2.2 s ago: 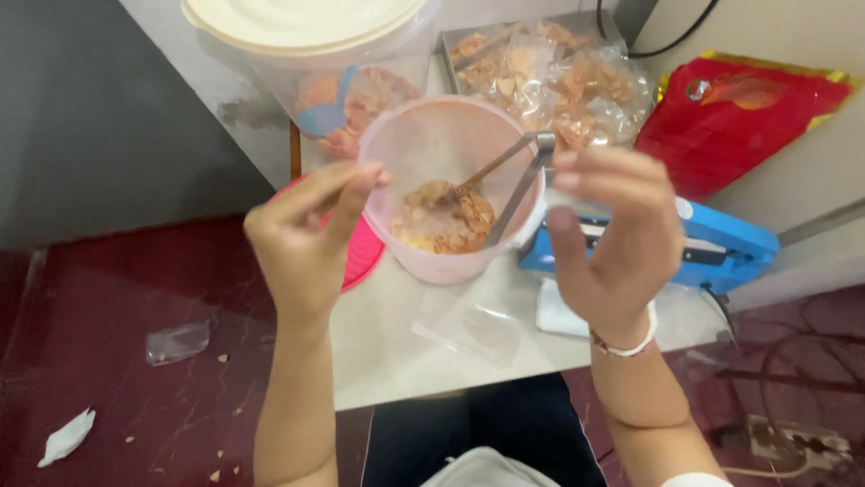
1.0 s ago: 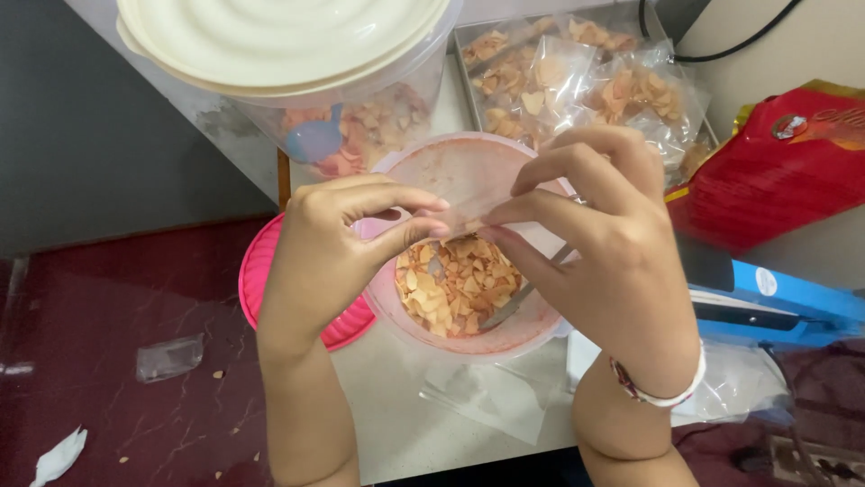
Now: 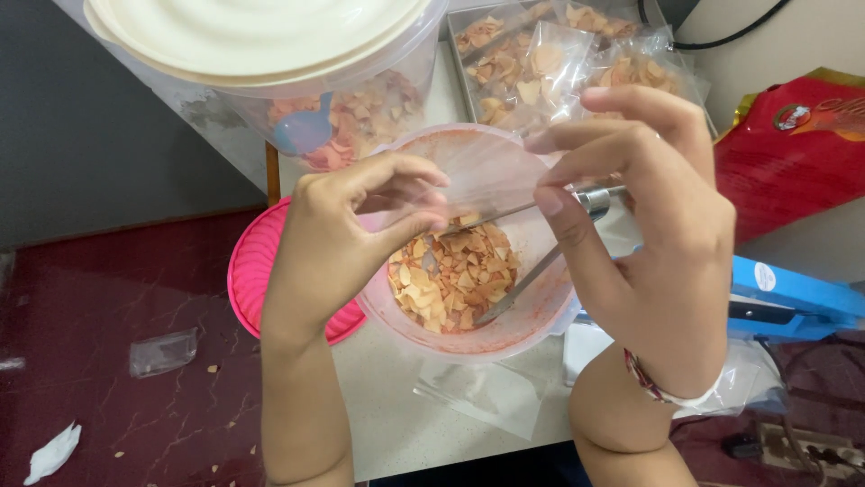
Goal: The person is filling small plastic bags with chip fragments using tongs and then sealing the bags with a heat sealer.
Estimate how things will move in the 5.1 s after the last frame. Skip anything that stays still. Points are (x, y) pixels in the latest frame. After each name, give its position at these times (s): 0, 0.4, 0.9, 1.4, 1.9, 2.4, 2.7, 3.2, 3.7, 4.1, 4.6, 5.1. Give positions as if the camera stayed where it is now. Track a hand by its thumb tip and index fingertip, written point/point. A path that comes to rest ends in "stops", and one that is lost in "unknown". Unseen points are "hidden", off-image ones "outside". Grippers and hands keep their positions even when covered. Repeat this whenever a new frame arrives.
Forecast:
small clear plastic bag: (489, 187) (483, 195) (492, 221) (492, 223) (493, 224) (475, 214) (441, 184) (388, 153) (336, 133) (343, 136) (362, 140) (370, 146)
metal tongs: (527, 243) (527, 243) (527, 243) (527, 243) (527, 243) (527, 243) (527, 243) (464, 269) (472, 196) (476, 188) (467, 194) (511, 174)
left hand: (453, 225)/(443, 185) (441, 213)/(439, 186) (460, 249)/(460, 196) (459, 246)/(472, 208) (466, 259)/(469, 204) (469, 260)/(484, 165) (441, 228)/(433, 151) (413, 199)/(388, 118) (368, 178)/(329, 99) (374, 190)/(341, 107) (383, 195)/(356, 115) (385, 201)/(364, 117)
right hand: (549, 172)/(555, 182) (513, 213)/(519, 192) (535, 256)/(545, 268) (529, 260)/(534, 249) (539, 251)/(572, 262) (528, 276)/(505, 243) (581, 265)/(570, 181) (467, 320)/(437, 240) (457, 229)/(477, 172) (463, 212)/(479, 173) (459, 204)/(479, 147) (488, 190)/(523, 150)

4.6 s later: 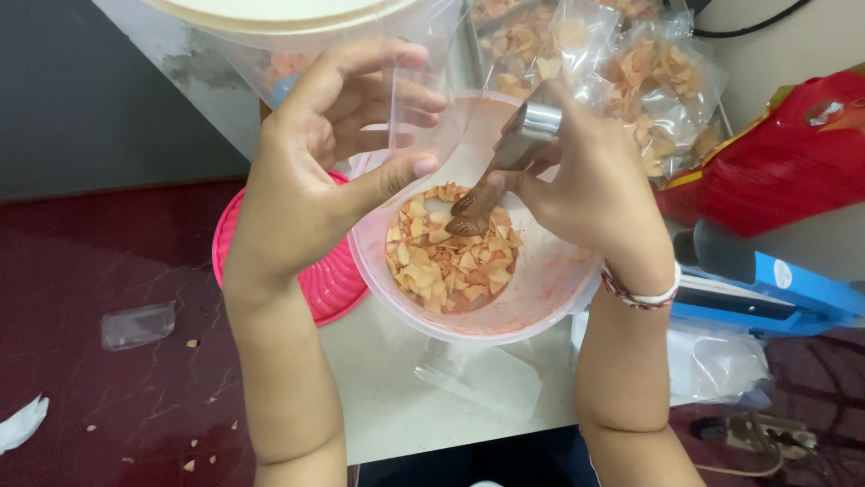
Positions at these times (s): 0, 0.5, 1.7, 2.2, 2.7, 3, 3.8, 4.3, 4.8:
small clear plastic bag: (426, 95) (434, 103) (481, 138) (488, 128) (448, 53) (413, 38) (430, 66) (392, 80) (405, 93)
metal tongs: (503, 169) (562, 150) (739, 250) (734, 228) outside hidden (635, 297) (617, 282) (616, 282)
left hand: (445, 161)/(418, 65) (447, 168)/(427, 69) (451, 201)/(456, 99) (461, 197)/(469, 96) (440, 140)/(465, 32) (401, 112)/(444, 17) (465, 146)/(479, 69) (345, 59)/(391, 21) (371, 68)/(403, 48)
right hand: (495, 180)/(525, 117) (535, 164)/(586, 122) outside outside outside (723, 331)/outside (496, 244)/(474, 136) (537, 251)/(466, 146) (510, 234)/(474, 118)

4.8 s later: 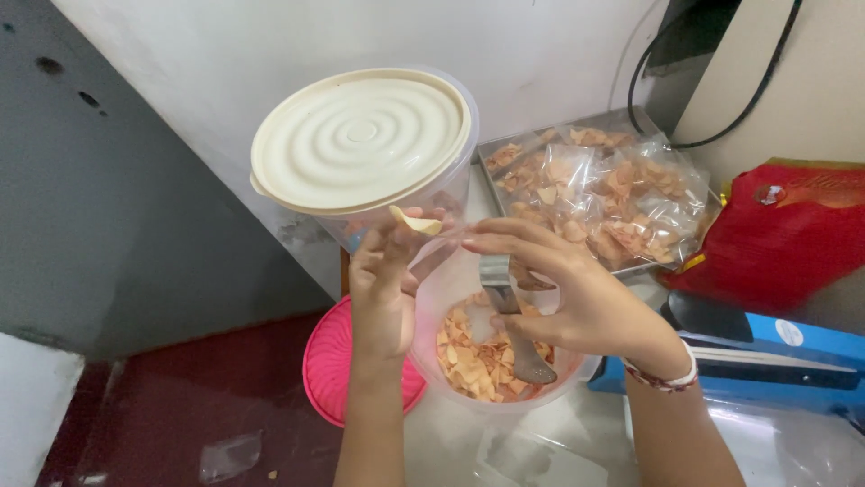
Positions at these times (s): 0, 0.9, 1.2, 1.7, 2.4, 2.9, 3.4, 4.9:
small clear plastic bag: (422, 237) (421, 235) (415, 250) (414, 264) (403, 272) (412, 267) (415, 260) (460, 251)
metal tongs: (511, 308) (504, 315) (503, 316) (500, 321) (499, 338) (515, 322) (514, 326) (521, 315)
left hand: (402, 229)/(421, 214) (427, 242)/(422, 232) (414, 245)/(417, 240) (407, 252)/(416, 252) (422, 250)/(420, 259) (451, 267)/(356, 210) (451, 255)/(340, 206) (439, 237)/(451, 221)
right hand: (499, 310)/(460, 244) (506, 321)/(451, 255) (499, 329)/(445, 262) (489, 348)/(450, 281) (508, 354)/(450, 302) (510, 335)/(473, 270) (511, 335)/(456, 271) (502, 322)/(474, 244)

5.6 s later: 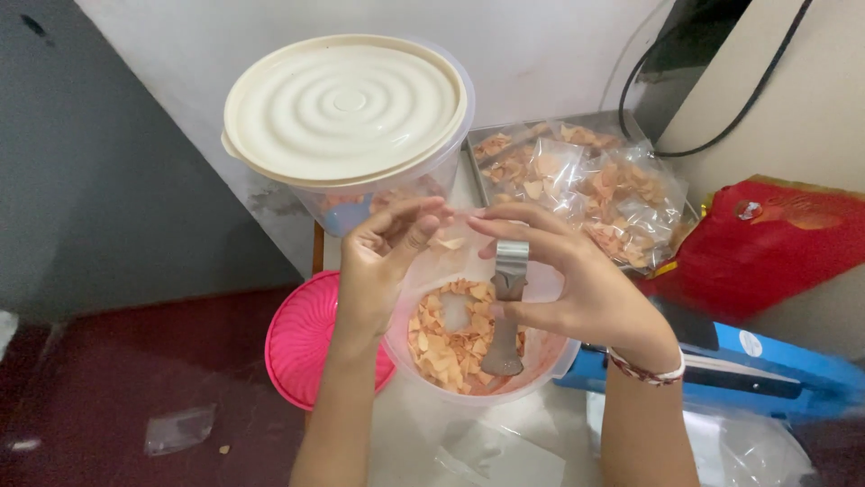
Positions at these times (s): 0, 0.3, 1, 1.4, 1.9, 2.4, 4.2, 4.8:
small clear plastic bag: (450, 237) (444, 240) (451, 240) (454, 241) (418, 204) (405, 210) (455, 226) (454, 219)
metal tongs: (508, 300) (510, 303) (511, 301) (516, 297) (500, 272) (482, 253) (687, 304) (673, 305)
left hand: (436, 220)/(441, 203) (431, 229)/(413, 219) (423, 239)/(417, 188) (453, 245)/(451, 237) (417, 218)/(414, 206) (441, 242)/(401, 200) (452, 276)/(441, 218) (450, 268)/(442, 207)
right hand: (495, 305)/(465, 225) (491, 313)/(465, 232) (492, 316)/(469, 239) (495, 310)/(475, 235) (489, 290)/(487, 243) (467, 276)/(477, 247) (826, 372)/(781, 330) (839, 396)/(770, 334)

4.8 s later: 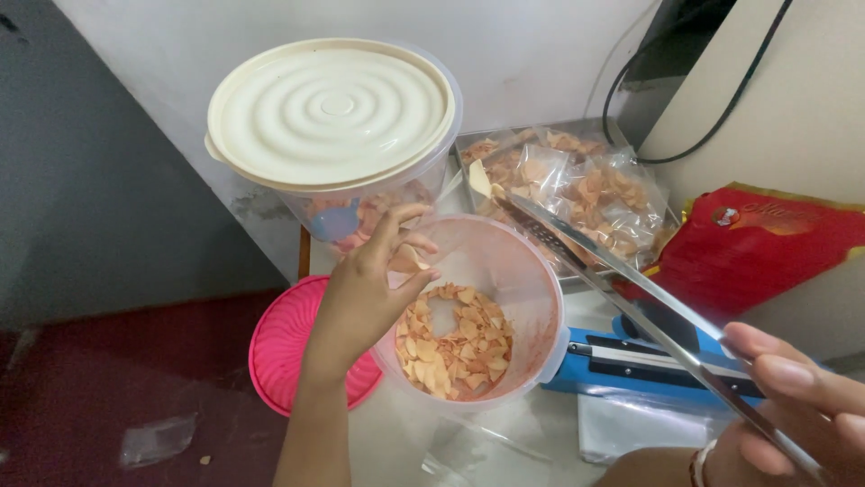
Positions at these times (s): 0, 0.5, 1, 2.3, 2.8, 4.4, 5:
small clear plastic bag: (439, 227) (442, 224) (439, 243) (419, 214) (419, 213) (439, 225) (449, 222)
metal tongs: (655, 314) (649, 302) (678, 283) (479, 328) (527, 292) hidden hidden
left hand: (435, 277)/(427, 216) (433, 275)/(432, 217) (432, 285)/(436, 226) (431, 230)/(405, 188) (431, 230)/(395, 178) (447, 276)/(433, 194) (458, 273)/(438, 195)
right hand: (815, 404)/(749, 343) (832, 399)/(763, 344) (847, 322)/(852, 281) (441, 317)/(439, 279) (466, 288)/(473, 265) unknown

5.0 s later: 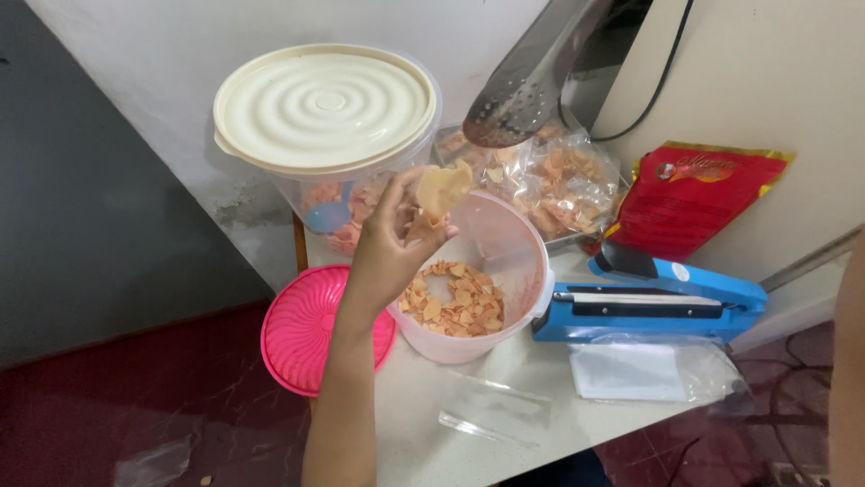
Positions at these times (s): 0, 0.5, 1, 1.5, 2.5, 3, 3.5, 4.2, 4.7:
small clear plastic bag: (443, 187) (355, 162) (420, 196) (465, 219) (601, 384) (618, 359) (616, 347) stops
metal tongs: hidden (530, 236) (507, 275) stops
left hand: (455, 229)/(430, 165) (392, 194)/(367, 149) (428, 214)/(405, 172) (459, 211)/(458, 196) (597, 387)/(583, 371) (619, 354)/(600, 345) (616, 338)/(598, 330) stops

